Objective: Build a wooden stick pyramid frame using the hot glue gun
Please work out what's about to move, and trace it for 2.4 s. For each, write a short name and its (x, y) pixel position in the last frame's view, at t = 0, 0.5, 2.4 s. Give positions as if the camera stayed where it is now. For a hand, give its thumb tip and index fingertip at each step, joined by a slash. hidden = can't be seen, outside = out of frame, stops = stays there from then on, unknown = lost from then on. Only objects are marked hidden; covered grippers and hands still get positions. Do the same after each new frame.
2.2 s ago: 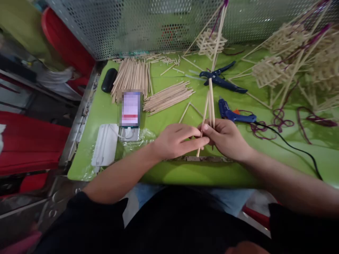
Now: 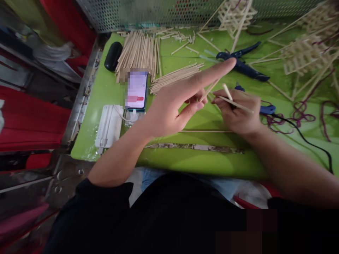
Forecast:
thin wooden stick: (211, 88) (195, 96) (239, 105)
thin wooden stick: (234, 104) (233, 108) (240, 117)
thin wooden stick: (228, 94) (227, 100) (282, 109)
left hand: (203, 100)/(233, 69) (193, 95)/(215, 59) unknown
right hand: (216, 101)/(211, 97) (213, 105)/(211, 99) (221, 109)/(215, 112)

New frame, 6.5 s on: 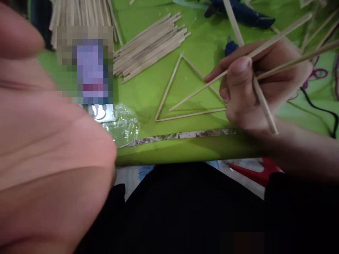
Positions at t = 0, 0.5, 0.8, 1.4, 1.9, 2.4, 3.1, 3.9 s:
thin wooden stick: (238, 65) (232, 67) (230, 71) (201, 66) (205, 65) (178, 44) (157, 39) (177, 60)
thin wooden stick: (249, 65) (242, 69) (242, 66) (221, 78) (255, 76) (242, 72) (200, 27) (200, 45)
thin wooden stick: (289, 65) (279, 68) (282, 69) (236, 46) (253, 64) (262, 44) (243, 40) (220, 57)
right hand: (232, 58)/(217, 67) (229, 63)/(217, 70) (231, 63)/(213, 75) (195, 67)/(190, 80) (203, 74)/(199, 78) (215, 61)/(206, 51) (194, 63)/(186, 48) (191, 63)/(187, 58)

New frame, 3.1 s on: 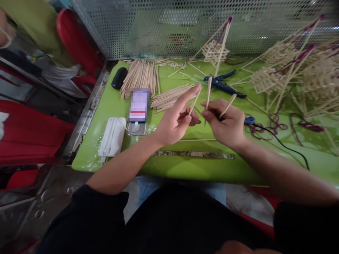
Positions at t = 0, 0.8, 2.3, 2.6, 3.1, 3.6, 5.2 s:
thin wooden stick: (193, 105) (199, 112) (205, 113) (206, 111) (206, 110) (200, 111) (208, 112)
thin wooden stick: (208, 101) (207, 105) hidden hidden hidden (201, 128) (201, 128)
thin wooden stick: (226, 109) (217, 112) (208, 106) (210, 106) (212, 103) (210, 112) (211, 120)
left hand: (195, 116)/(199, 87) (198, 120)/(217, 91) (203, 119)/(222, 98) (204, 119)/(223, 98) (208, 124)/(223, 97) (204, 121)/(214, 91) (205, 118)/(222, 100)
right hand: (204, 113)/(201, 107) (202, 112)/(200, 109) (198, 106)/(195, 105) (202, 104)/(196, 106) (216, 111)/(204, 106) (207, 130)/(206, 126) (215, 132)/(213, 132)

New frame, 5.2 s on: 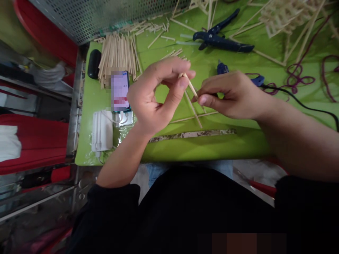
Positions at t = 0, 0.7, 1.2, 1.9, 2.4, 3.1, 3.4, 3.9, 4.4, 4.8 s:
thin wooden stick: (179, 79) (152, 92) (157, 90) (162, 98) (172, 91) (169, 74) (171, 73) (174, 73) (173, 75) (171, 83)
thin wooden stick: (194, 91) (195, 62) hidden hidden (203, 73) (195, 58) (199, 56) (201, 56) (201, 56) (201, 37)
left hand: (178, 90)/(192, 53) (155, 81)/(147, 56) (170, 91)/(169, 42) (176, 94)/(188, 64) (184, 87)/(197, 60) (173, 83)/(182, 45) (176, 89)/(183, 47) (175, 87)/(183, 44) (177, 87)/(187, 44) (181, 88)/(185, 47)
right hand: (199, 106)/(201, 106) (229, 78)/(222, 68) (214, 91)/(205, 96) (193, 105)/(186, 105) (180, 80)/(182, 81) (168, 64)/(174, 70) (171, 62)/(176, 67) (175, 63)/(175, 66) (175, 64)/(180, 68) (194, 19)/(191, 63)

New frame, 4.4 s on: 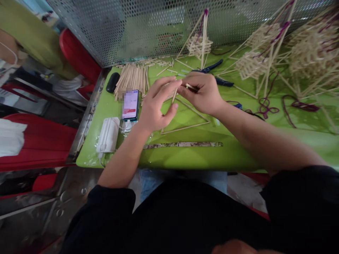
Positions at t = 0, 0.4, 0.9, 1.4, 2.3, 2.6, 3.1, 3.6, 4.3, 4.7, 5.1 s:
thin wooden stick: (174, 97) (172, 102) (176, 108) (174, 108) (174, 107) (176, 107) (172, 106) (171, 106) (171, 107) (174, 107) (175, 108)
thin wooden stick: (193, 88) (192, 79) (194, 87) (192, 92) hidden hidden hidden (190, 107) (194, 101) stops
left hand: (176, 105)/(183, 82) (179, 106)/(182, 83) (186, 111)/(191, 87) (184, 109)/(190, 86) (185, 111)/(188, 84) (183, 111)/(189, 85) (179, 111)/(181, 82) (177, 110)/(175, 78) (182, 112)/(183, 80) (183, 112)/(186, 84) (181, 110)/(186, 84)
right hand: (176, 91)/(179, 93) (187, 72)/(186, 91) (191, 86)/(194, 101) (188, 91)/(189, 105) (188, 95)/(176, 96) (182, 108)/(184, 109) (179, 120)/(182, 123) (198, 112)/(196, 111) (198, 109)/(200, 106) stops

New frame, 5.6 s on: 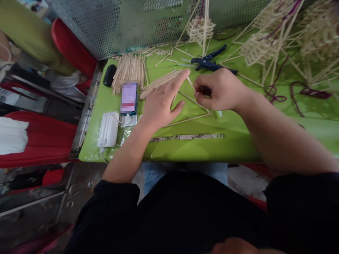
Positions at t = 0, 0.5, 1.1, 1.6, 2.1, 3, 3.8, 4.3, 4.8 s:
thin wooden stick: (174, 99) hidden hidden hidden hidden (179, 90) stops
thin wooden stick: hidden hidden hidden hidden hidden (171, 96) (171, 95) (171, 96) (175, 90)
thin wooden stick: (194, 90) (196, 88) (195, 83) (194, 84) (193, 83) hidden (194, 87) (194, 86) hidden
left hand: (182, 102)/(187, 71) (183, 102)/(187, 73) (186, 100)/(189, 69) (188, 103)/(187, 69) (189, 102)/(188, 67) (183, 95)/(181, 88) (185, 97)/(180, 76) (184, 97)/(184, 80) (182, 97)/(183, 92)
right hand: (198, 98)/(200, 96) (182, 89)/(181, 76) (183, 79)/(178, 76) (184, 81)/(177, 76) (185, 83)/(177, 81) unknown

